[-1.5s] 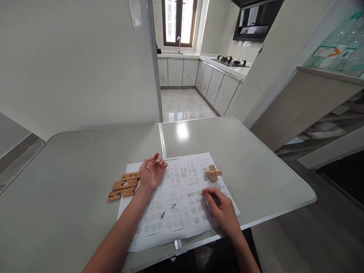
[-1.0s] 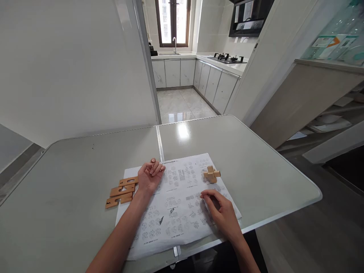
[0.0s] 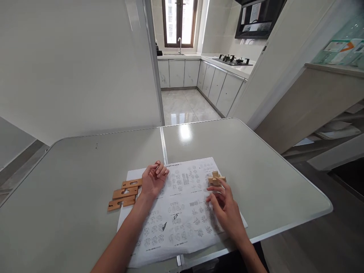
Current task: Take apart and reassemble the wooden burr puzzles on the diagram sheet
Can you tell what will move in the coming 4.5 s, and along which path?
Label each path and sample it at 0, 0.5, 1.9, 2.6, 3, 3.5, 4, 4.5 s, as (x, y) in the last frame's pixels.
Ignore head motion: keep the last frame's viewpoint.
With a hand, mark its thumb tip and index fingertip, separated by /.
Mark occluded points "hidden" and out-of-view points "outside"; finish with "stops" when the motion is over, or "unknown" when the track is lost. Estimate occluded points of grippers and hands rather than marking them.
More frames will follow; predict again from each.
light wooden cross burr puzzle: (216, 179) (213, 180) (198, 198) (201, 201) (201, 200) (203, 196) (201, 196) (194, 192)
left hand: (159, 165)/(157, 166) (174, 171)/(172, 171) (206, 215)/(198, 192) (209, 221)/(201, 196) (209, 220)/(203, 194) (199, 197)/(200, 191) (197, 194)/(197, 190) (189, 183)/(190, 185)
right hand: (213, 195)/(216, 179) (210, 192)/(211, 187) (198, 206)/(199, 204) (196, 211)/(201, 199) (196, 209)/(205, 189) (199, 204)/(206, 185) (198, 205)/(204, 188) (192, 210)/(199, 192)

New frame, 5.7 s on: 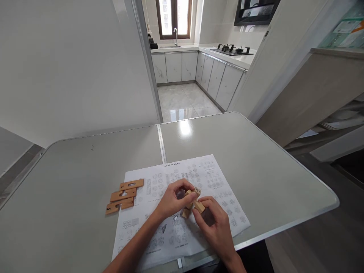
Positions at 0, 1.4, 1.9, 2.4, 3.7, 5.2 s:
light wooden cross burr puzzle: (193, 202) (193, 205) (193, 207) (194, 204) (191, 200) (126, 226)
left hand: (197, 194)/(194, 193) (194, 195)/(193, 193) (195, 193)/(190, 193) (191, 183)/(190, 183) (195, 208)/(200, 195) (127, 242)/(121, 219)
right hand: (195, 209)/(196, 213) (193, 213)/(197, 220) (194, 215)/(201, 225) (204, 208)/(204, 216) (198, 201)/(196, 198) (200, 207)/(198, 205)

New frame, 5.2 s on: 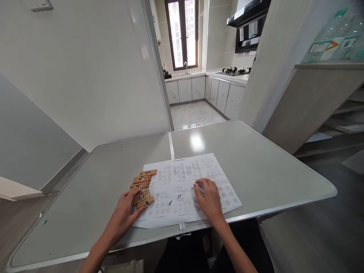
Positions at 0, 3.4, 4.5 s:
light wooden cross burr puzzle: (143, 199) (141, 189) (141, 189)
brown notched wooden slat: (139, 185) (148, 187) (184, 182)
brown notched wooden slat: (142, 179) (148, 180) (189, 178)
brown slotted wooden slat: (148, 174) (150, 175) (192, 172)
left hand: (144, 205)/(141, 192) (151, 181)/(145, 171) (192, 187)/(193, 171)
right hand: (196, 185)/(196, 185) (193, 190)/(190, 194) (194, 188)/(191, 191)

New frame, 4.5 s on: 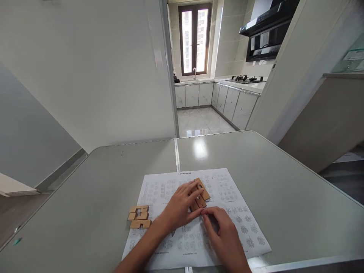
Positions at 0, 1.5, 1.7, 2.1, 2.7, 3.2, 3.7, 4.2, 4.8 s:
brown notched wooden slat: (193, 203) (189, 194) (189, 195) (189, 195) (187, 196) (185, 192) (185, 187) (189, 183) (190, 184)
brown notched wooden slat: (200, 199) (193, 183) stops
brown slotted wooden slat: (202, 190) (205, 195) (207, 197) (206, 195) (207, 193) (208, 189) (207, 182) (205, 179) (199, 191)
left hand: (203, 211)/(206, 190) (197, 205)/(192, 181) (198, 205)/(193, 183) (198, 203)/(194, 185) (185, 184)/(189, 181) (185, 180)/(184, 178) (180, 177)/(180, 175) (180, 177)/(181, 178) (183, 179)/(184, 177)
right hand: (207, 215)/(203, 218) (199, 183)/(201, 184) (200, 182)/(203, 184) (205, 186)/(201, 184) (208, 188)/(204, 183) (209, 186)/(203, 179) (206, 179)/(203, 171) (207, 174)/(205, 172) (204, 185)/(202, 183)

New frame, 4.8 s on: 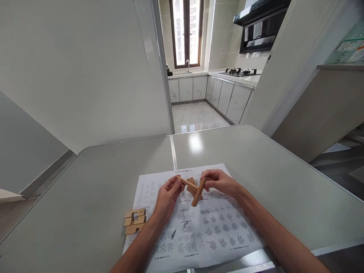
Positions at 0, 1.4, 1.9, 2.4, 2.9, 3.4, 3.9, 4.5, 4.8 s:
brown notched wooden slat: (188, 184) (191, 186) (193, 186) (195, 189) (195, 190) (195, 191) (195, 192) (192, 189) (192, 187)
brown slotted wooden slat: (198, 192) (201, 178) (205, 183) (204, 187) (204, 190) (202, 190) (201, 194) (199, 191) (199, 190)
left hand: (181, 180)/(181, 177) (185, 183)/(185, 184) (187, 183)/(185, 181) (191, 186)/(188, 184) (190, 185)/(188, 184) (191, 186)/(188, 186) (192, 186)/(189, 188) (188, 183)/(188, 182) (187, 181)/(189, 183)
right hand: (203, 185)/(201, 183) (205, 175)/(204, 173) (208, 173)/(205, 173) (205, 177)/(202, 176) (203, 180)/(201, 179) stops

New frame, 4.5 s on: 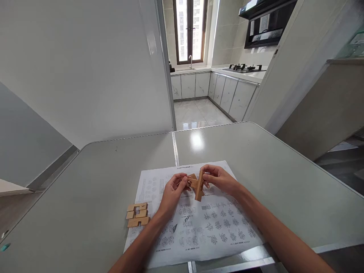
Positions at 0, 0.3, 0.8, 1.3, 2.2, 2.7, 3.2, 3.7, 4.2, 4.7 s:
brown notched wooden slat: (193, 184) (193, 182) (193, 183) (193, 183) (200, 191) (197, 189) (197, 188) (191, 180) (183, 175) (184, 170)
brown slotted wooden slat: (200, 186) (200, 185) (199, 186) (198, 186) (194, 188) (195, 188) (196, 188) (195, 185) (186, 175) (186, 170)
left hand: (189, 178)/(189, 177) (188, 176)/(190, 178) (187, 176)/(188, 179) (188, 177)/(189, 179) (194, 181)/(195, 182) (191, 179)/(193, 182) (190, 179)/(191, 181) (189, 179)/(188, 180) (180, 174)/(178, 176) (185, 178)/(186, 176)
right hand: (202, 176)/(201, 177) (203, 178)/(202, 177) (202, 179)/(200, 178) (201, 179)/(199, 180) (198, 182)/(197, 180) (199, 183)/(200, 181) (199, 183)/(199, 181) (200, 176)/(194, 173) (199, 173)/(200, 173) (198, 185)/(199, 180)

